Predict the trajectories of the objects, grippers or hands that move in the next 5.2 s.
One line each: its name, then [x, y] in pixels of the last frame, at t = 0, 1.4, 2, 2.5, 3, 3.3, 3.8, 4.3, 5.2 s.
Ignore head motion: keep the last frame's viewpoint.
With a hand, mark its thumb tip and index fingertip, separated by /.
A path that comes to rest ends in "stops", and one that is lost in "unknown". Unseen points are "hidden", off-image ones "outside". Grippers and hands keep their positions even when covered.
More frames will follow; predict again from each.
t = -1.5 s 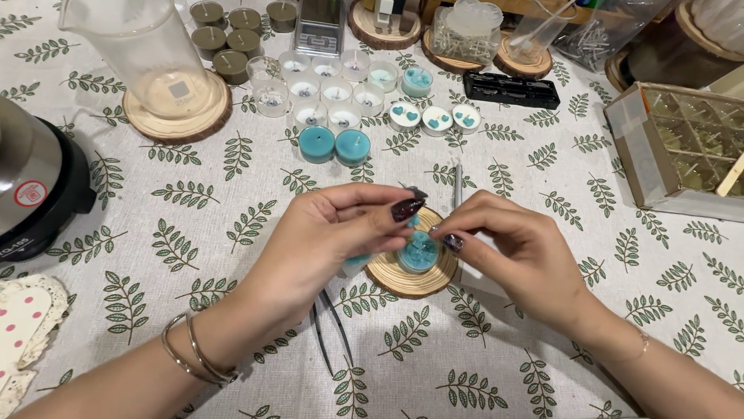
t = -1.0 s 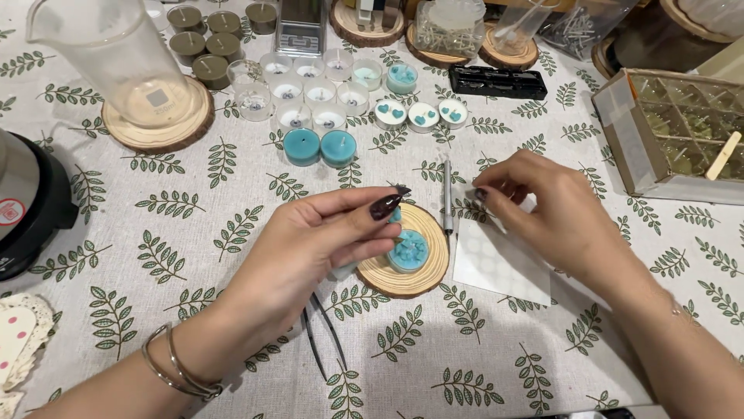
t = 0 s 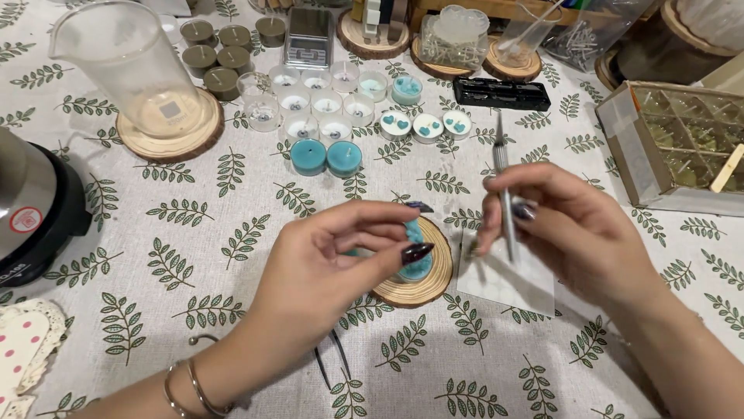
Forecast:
small teal wax figure: [412, 227] [426, 254] [427, 257] [431, 262] [430, 258] [431, 263] stops
silver craft knife: [505, 198] [492, 229] [487, 233] [489, 234] [580, 229] [581, 250] [567, 261] [561, 263] [555, 271]
left hand: [399, 260]/[412, 221] [413, 275]/[420, 238] [414, 278]/[420, 238] [416, 284]/[423, 245] [420, 281]/[426, 243] [419, 282]/[424, 244] [420, 284]/[429, 246] stops
right hand: [521, 215]/[488, 193] [497, 239]/[485, 237] [494, 242]/[480, 239] [496, 245]/[483, 244] [534, 244]/[535, 236] [516, 259]/[519, 230] [504, 275]/[498, 250] [498, 282]/[488, 254] [490, 292]/[477, 264]

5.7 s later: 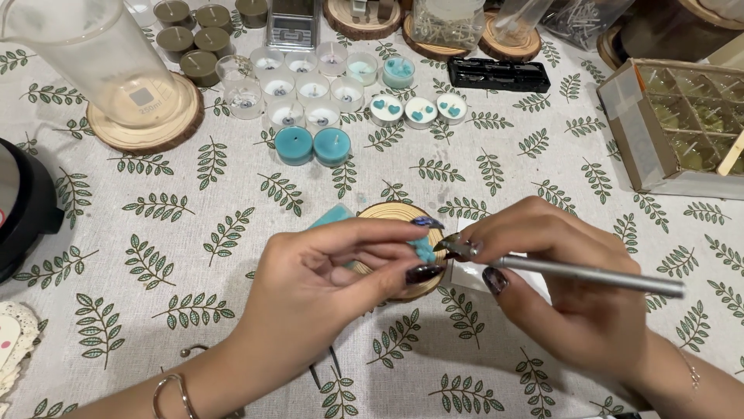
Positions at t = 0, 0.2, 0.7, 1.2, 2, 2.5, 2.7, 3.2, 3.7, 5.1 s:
small teal wax figure: [423, 248] [392, 205] [373, 188] [373, 189] [406, 227] [418, 245] [417, 248] [420, 249] [440, 215] [418, 235]
silver craft knife: [570, 270] [527, 219] [474, 205] [466, 204] [508, 225] [485, 253] [477, 254] [469, 245] [470, 202] [512, 177]
left hand: [401, 271]/[419, 234] [369, 224]/[389, 187] [339, 185]/[366, 178] [340, 188]/[368, 185] [360, 204]/[400, 213] [363, 212]/[403, 216] [358, 214]/[397, 214] [362, 212]/[406, 220] [400, 273]/[368, 172] [396, 313]/[388, 179]
right hand: [497, 280]/[483, 258] [485, 237]/[465, 226] [466, 225]/[449, 216] [459, 217]/[440, 217] [453, 251]/[467, 201] [432, 265]/[446, 223] [431, 264]/[442, 230] [434, 270]/[439, 235] [445, 231]/[434, 197] [491, 191]/[476, 172]

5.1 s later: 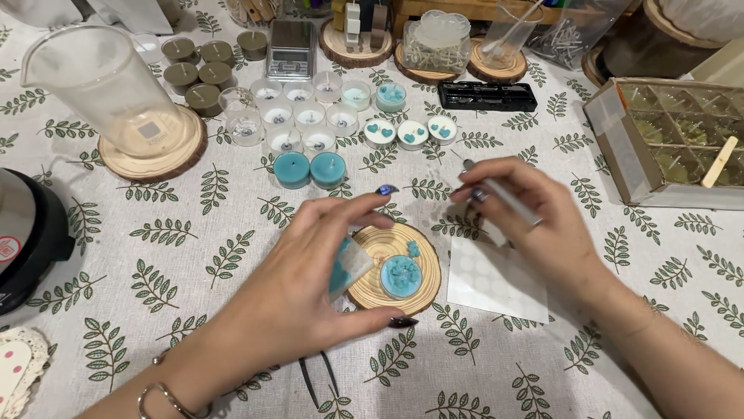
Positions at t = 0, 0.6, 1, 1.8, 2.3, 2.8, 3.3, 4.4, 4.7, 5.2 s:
silver craft knife: [500, 192] [502, 187] [465, 236] [502, 301] [519, 332] hidden hidden hidden hidden hidden
small pink basket of metal cups: hidden hidden hidden hidden outside outside [126, 102] outside outside outside
left hand: [393, 326]/[380, 197] [359, 249]/[373, 235] [351, 240]/[348, 191] [352, 315]/[351, 199] [389, 286]/[394, 270] [22, 190]/[37, 163] [198, 199]/[192, 188] [105, 168]/[100, 161] [104, 152]/[104, 153] [79, 145]/[75, 131]
right hand: [480, 205]/[466, 188] [491, 198]/[471, 188] [463, 253]/[434, 229] [463, 272]/[440, 258] [511, 314]/[507, 301] [368, 195]/[350, 164] [248, 130]/[248, 123] [41, 23]/[58, 17] outside outside

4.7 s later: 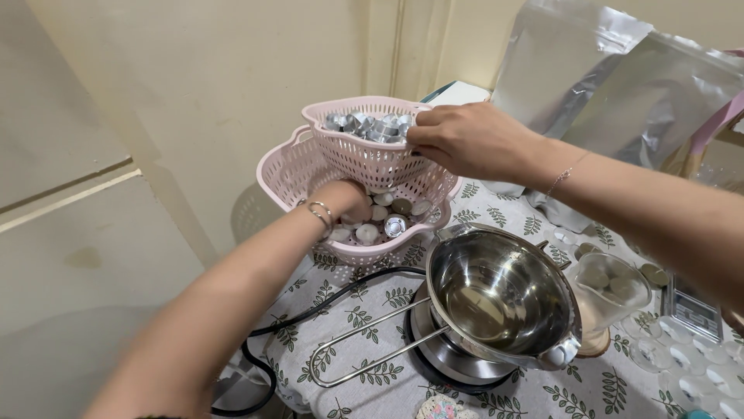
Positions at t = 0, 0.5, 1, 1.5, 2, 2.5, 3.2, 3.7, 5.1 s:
small pink basket of metal cups: [372, 141] [335, 114] [314, 92] [264, 67] [220, 60] [195, 41] [169, 16] [165, 10] [153, 10]
left hand: [360, 214]/[353, 212] [346, 205]/[340, 193] [328, 184]/[323, 173] [305, 178]/[305, 167] [286, 181]/[295, 150] [276, 175]/[262, 170] [265, 172]/[260, 172] [263, 169]/[247, 164] [267, 160]/[255, 159]
right hand: [415, 153]/[419, 146] [387, 122]/[393, 115] [365, 97]/[371, 87] [324, 63]/[328, 54] [281, 52]/[288, 44] [262, 37]/[274, 28] [238, 8]/[246, 1] [236, 6]/outside [227, 7]/outside

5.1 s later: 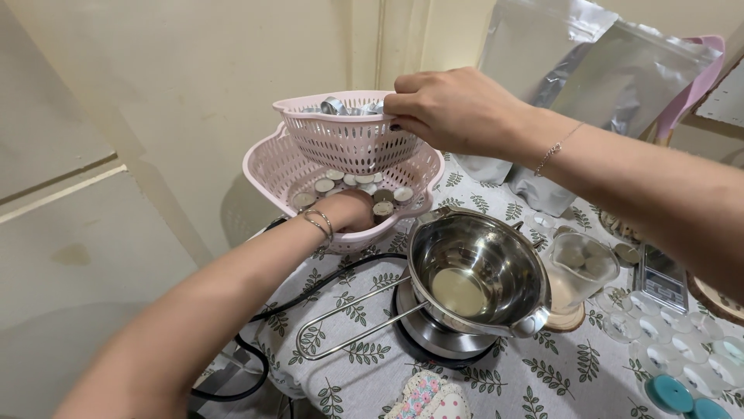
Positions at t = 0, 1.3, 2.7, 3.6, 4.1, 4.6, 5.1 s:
small pink basket of metal cups: [348, 130] [384, 225] hidden hidden hidden hidden hidden
white tealight candle: hidden [401, 210] [626, 370] [616, 408] outside stops
white tealight candle: hidden hidden [655, 345] outside stops
white tealight candle: hidden hidden hidden [676, 389] outside stops
white tealight candle: hidden hidden hidden [689, 408] outside outside outside
left hand: [366, 228]/[355, 223] [403, 176]/[360, 180] [625, 345]/[590, 305] [612, 394]/[603, 345] outside/[720, 359] outside outside
right hand: [393, 124]/[399, 116] [478, 130]/[448, 135] [633, 316]/[610, 298] [701, 390]/[673, 370] outside/[714, 384] outside outside

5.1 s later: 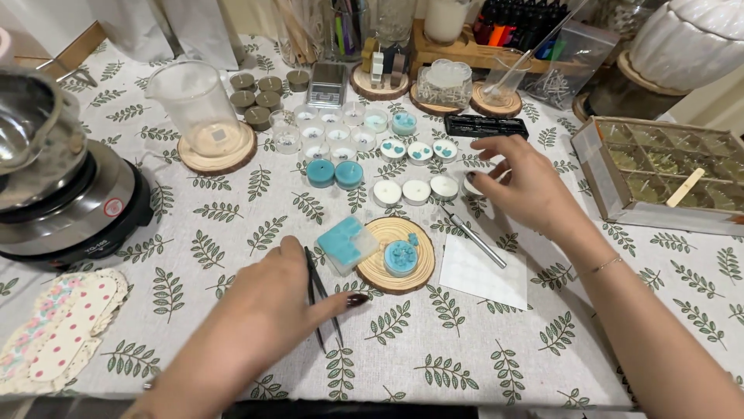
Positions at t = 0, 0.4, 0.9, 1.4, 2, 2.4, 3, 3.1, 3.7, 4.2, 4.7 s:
small teal wax figure: [413, 240] [413, 240] [413, 240] [413, 240] [413, 240] [413, 240] [489, 280] [489, 280] [488, 268] [463, 239] [460, 241]
black tweezers: [321, 298] [310, 273] [469, 229] [555, 251] [569, 258] [561, 274] [558, 278] [557, 278] [555, 270] [518, 235] [517, 235]
white tealight candle: [474, 183] [577, 237] [577, 237] [577, 237] [577, 237] [577, 237] [577, 237] [577, 237] [577, 237] hidden hidden
left hand: [346, 302]/[294, 263] [303, 311]/[281, 265] [422, 260]/[420, 177] [393, 172]/[390, 131] [415, 194]/[413, 145] [412, 196]/[408, 145] [416, 200]/[409, 148] [417, 202]/[410, 147] stops
right hand: [476, 179]/[477, 151] [501, 164]/[500, 136] [447, 244]/[429, 225] [543, 260]/[532, 250] [540, 266]/[537, 259] [534, 288]/[533, 282] [531, 290]/[530, 278] [528, 290]/[527, 277] [526, 278]/[531, 270] [497, 238]/[503, 234] [498, 240]/[503, 236]

